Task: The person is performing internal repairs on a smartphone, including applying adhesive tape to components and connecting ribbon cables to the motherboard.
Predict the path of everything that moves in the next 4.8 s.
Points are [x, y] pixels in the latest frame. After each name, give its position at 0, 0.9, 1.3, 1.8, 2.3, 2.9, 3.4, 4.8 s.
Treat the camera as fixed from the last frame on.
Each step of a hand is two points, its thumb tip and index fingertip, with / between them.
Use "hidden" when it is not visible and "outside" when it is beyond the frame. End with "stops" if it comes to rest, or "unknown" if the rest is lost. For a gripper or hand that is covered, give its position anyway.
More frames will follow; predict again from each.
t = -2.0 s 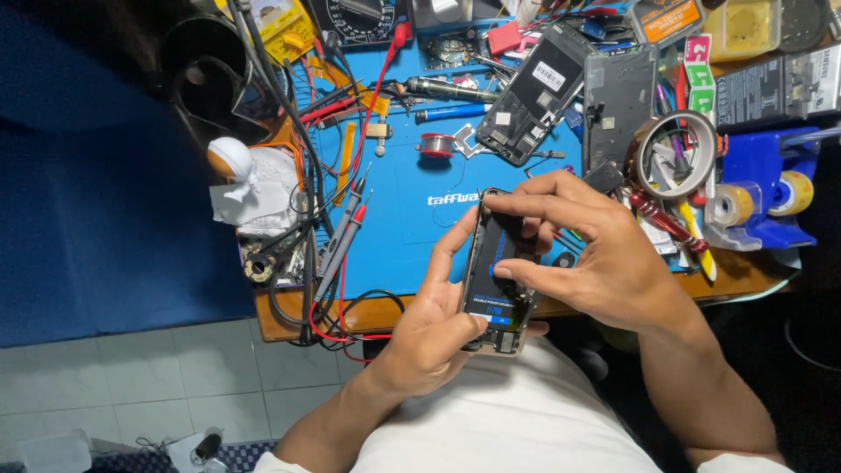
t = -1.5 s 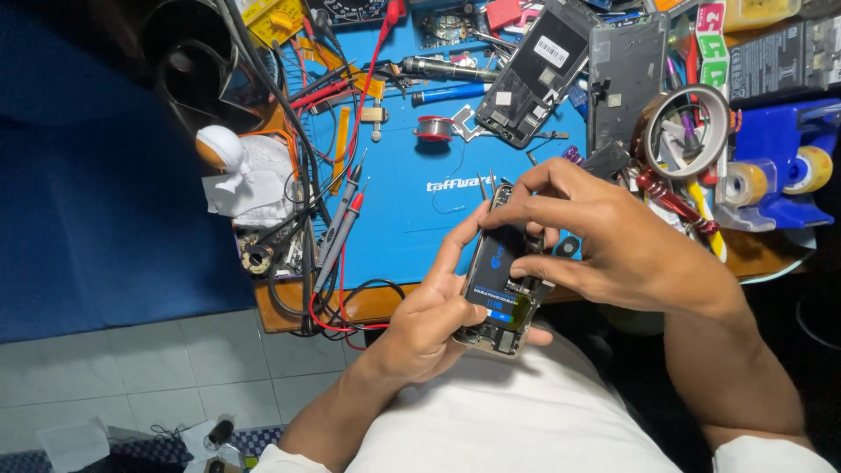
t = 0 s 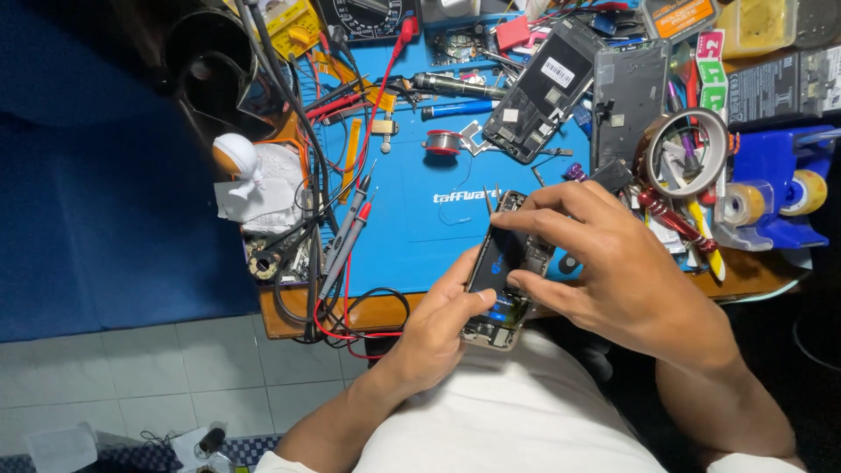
opened smartphone with exposed battery: [506, 272] [498, 254] [471, 236] [446, 229] [456, 237] [443, 245] [451, 258] [468, 266]
left hand: [490, 287]/[518, 245] [475, 258]/[502, 235] [464, 250]/[460, 209] [482, 268]/[411, 189] [484, 278]/[427, 192] [487, 289]/[401, 212] [486, 296]/[422, 222] [494, 285]/[465, 227]
right hand: [510, 280]/[495, 220] [484, 238]/[494, 200] [555, 212]/[572, 189] [514, 289]/[522, 246] [506, 311]/[532, 260] [506, 314]/[526, 261] [518, 288]/[528, 248] [541, 250]/[532, 209]

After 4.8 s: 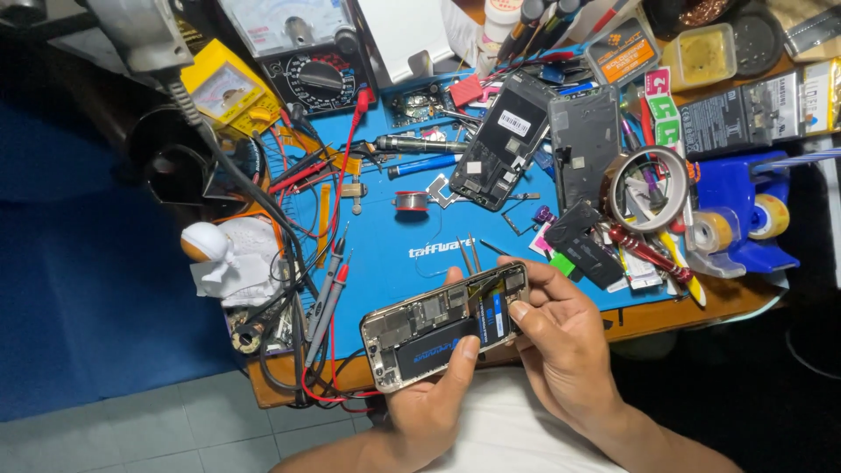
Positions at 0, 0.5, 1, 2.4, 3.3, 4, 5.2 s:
opened smartphone with exposed battery: [445, 326] [445, 333] [440, 334] [448, 311] [451, 310] [454, 326] [481, 368]
left hand: [472, 345]/[439, 287] [471, 349]/[447, 290] [468, 350]/[435, 291] [459, 327]/[441, 271] [461, 329]/[447, 273] [453, 361]/[432, 263] [455, 351]/[480, 279]
right hand: [514, 305]/[504, 260] [510, 301]/[500, 283] [508, 307]/[489, 293] [517, 317]/[498, 291] [519, 325]/[506, 285] [508, 341]/[488, 329] [506, 341]/[477, 311]

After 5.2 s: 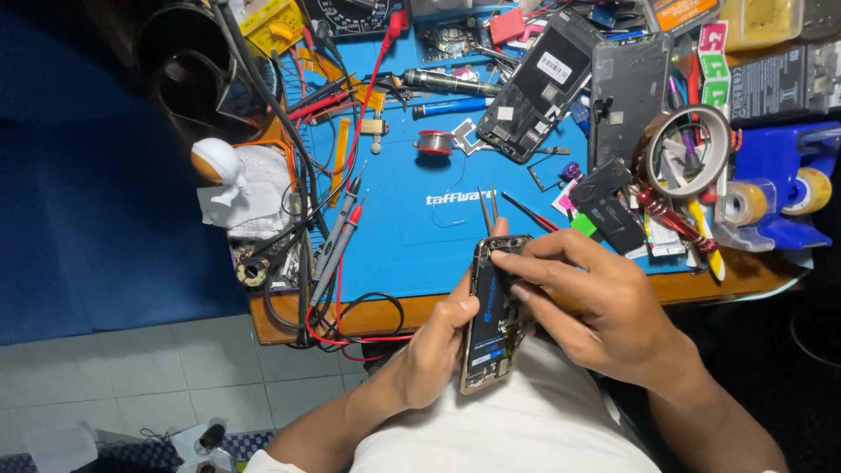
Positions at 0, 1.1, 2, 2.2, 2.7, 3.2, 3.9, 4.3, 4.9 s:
opened smartphone with exposed battery: [497, 313] [481, 298] [480, 306] [482, 308] [486, 313] [486, 312] [500, 325] [511, 324] [509, 328]
left hand: [474, 291]/[502, 226] [462, 266]/[497, 213] [458, 279]/[489, 218] [462, 282]/[488, 219] [470, 286]/[492, 220] [474, 289]/[495, 220] [479, 287]/[530, 271] [497, 365]/[519, 307] [499, 352]/[516, 298]
right hand: [525, 289]/[500, 254] [503, 324]/[506, 323] [510, 322]/[496, 331] [510, 320]/[498, 328] [495, 330]/[504, 331] [504, 333]/[512, 329] [526, 311]/[525, 281] [519, 302]/[519, 279] [527, 313]/[513, 275]

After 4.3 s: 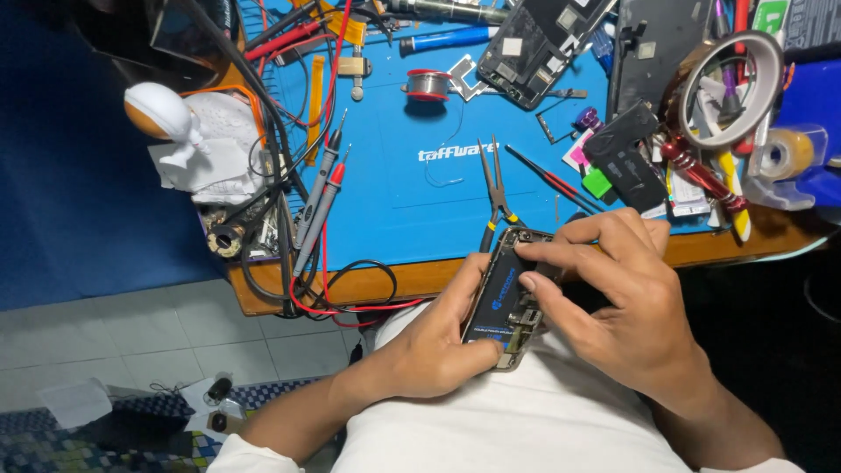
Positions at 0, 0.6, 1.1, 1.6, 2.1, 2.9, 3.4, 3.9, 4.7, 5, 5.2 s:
opened smartphone with exposed battery: [513, 298] [510, 302] [451, 115] [509, 139] [526, 153] [527, 162] [527, 164] [526, 162] [512, 167] stops
red-handled metal tweezers: [557, 183] [557, 183] [573, 185] [773, 116] [658, 185] [653, 196] [659, 205] [650, 211] [654, 188] [654, 178] [654, 180]
left hand: [497, 343]/[522, 279] [500, 328]/[518, 268] [472, 151]/[456, 71] [506, 193]/[506, 105] [518, 204]/[511, 115] [517, 213]/[507, 122] [520, 209]/[508, 125] [520, 210]/[512, 124] [504, 204]/[494, 135] [495, 194]/[491, 125] [499, 192]/[492, 126]
right hand: [523, 275]/[523, 250] [532, 288]/[517, 246] [565, 203]/[572, 179] [730, 121]/[737, 108] [630, 190]/[663, 177] [620, 199]/[648, 198] [628, 209]/[662, 203] [619, 214]/[652, 209] [633, 200]/[663, 181] [637, 188]/[662, 169] [641, 190]/[664, 171]

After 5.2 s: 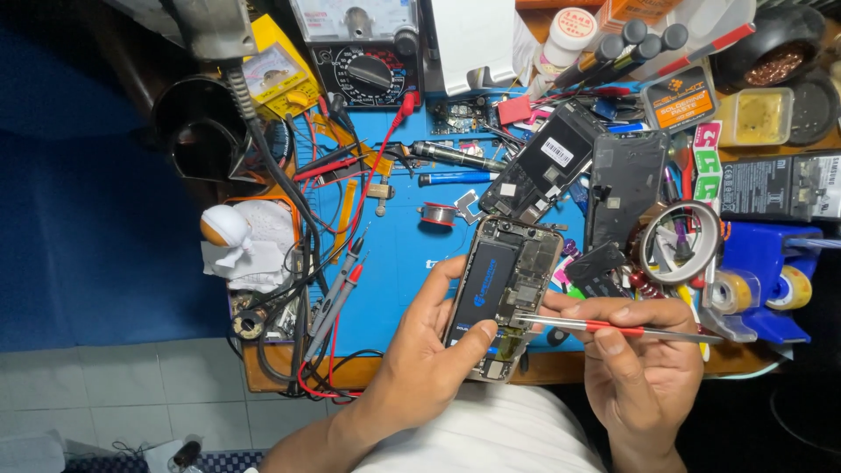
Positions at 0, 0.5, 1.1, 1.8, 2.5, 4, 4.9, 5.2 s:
opened smartphone with exposed battery: [502, 298] [505, 298] [502, 304] [504, 327] [513, 341] [467, 321] stops
red-handled metal tweezers: [615, 328] [625, 314] [566, 358] [546, 378] [548, 400] [586, 419] [572, 424] [569, 422]
left hand: [494, 322]/[491, 265] [484, 323]/[485, 259] [475, 330]/[495, 266] [481, 338]/[516, 270] [481, 335]/[527, 287] [492, 357]/[481, 269] [499, 348]/[481, 272] [493, 347]/[478, 272]
right hand: [606, 332]/[623, 320] [623, 318]/[631, 303] [521, 345]/[519, 319] [516, 371]/[505, 347] [518, 393]/[506, 368] [515, 377]/[534, 370] [502, 372]/[522, 368] [498, 373]/[521, 368]

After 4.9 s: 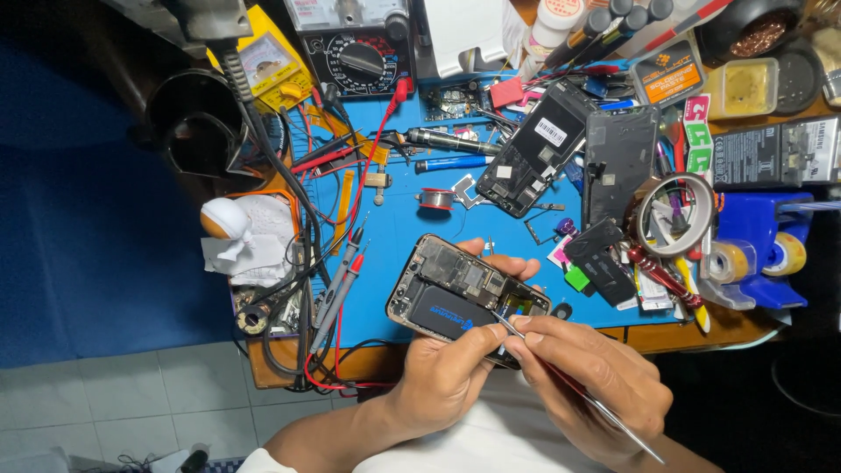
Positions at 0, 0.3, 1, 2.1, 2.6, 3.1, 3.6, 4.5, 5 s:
opened smartphone with exposed battery: [468, 300] [466, 299] [466, 299] [451, 297] [463, 319] [481, 318] [480, 320] [436, 316] [429, 322]
red-handled metal tweezers: [578, 388] [576, 386] [578, 379] [723, 290] [549, 283] stops
left hand: [503, 322]/[481, 249] [497, 321]/[478, 249] [499, 320]/[479, 252] [462, 292]/[468, 246] [463, 308]/[470, 258] [491, 321]/[487, 264] [497, 315]/[492, 266] [430, 301]/[433, 252] [435, 306]/[433, 262]
right hand: [507, 345]/[527, 338] [503, 345]/[526, 338] [504, 336]/[527, 329] [686, 262]/[683, 261] [539, 292]/[533, 268] [557, 308]/[547, 293] [547, 307]/[537, 292] [586, 224]/[570, 206] [598, 167]/[538, 141]

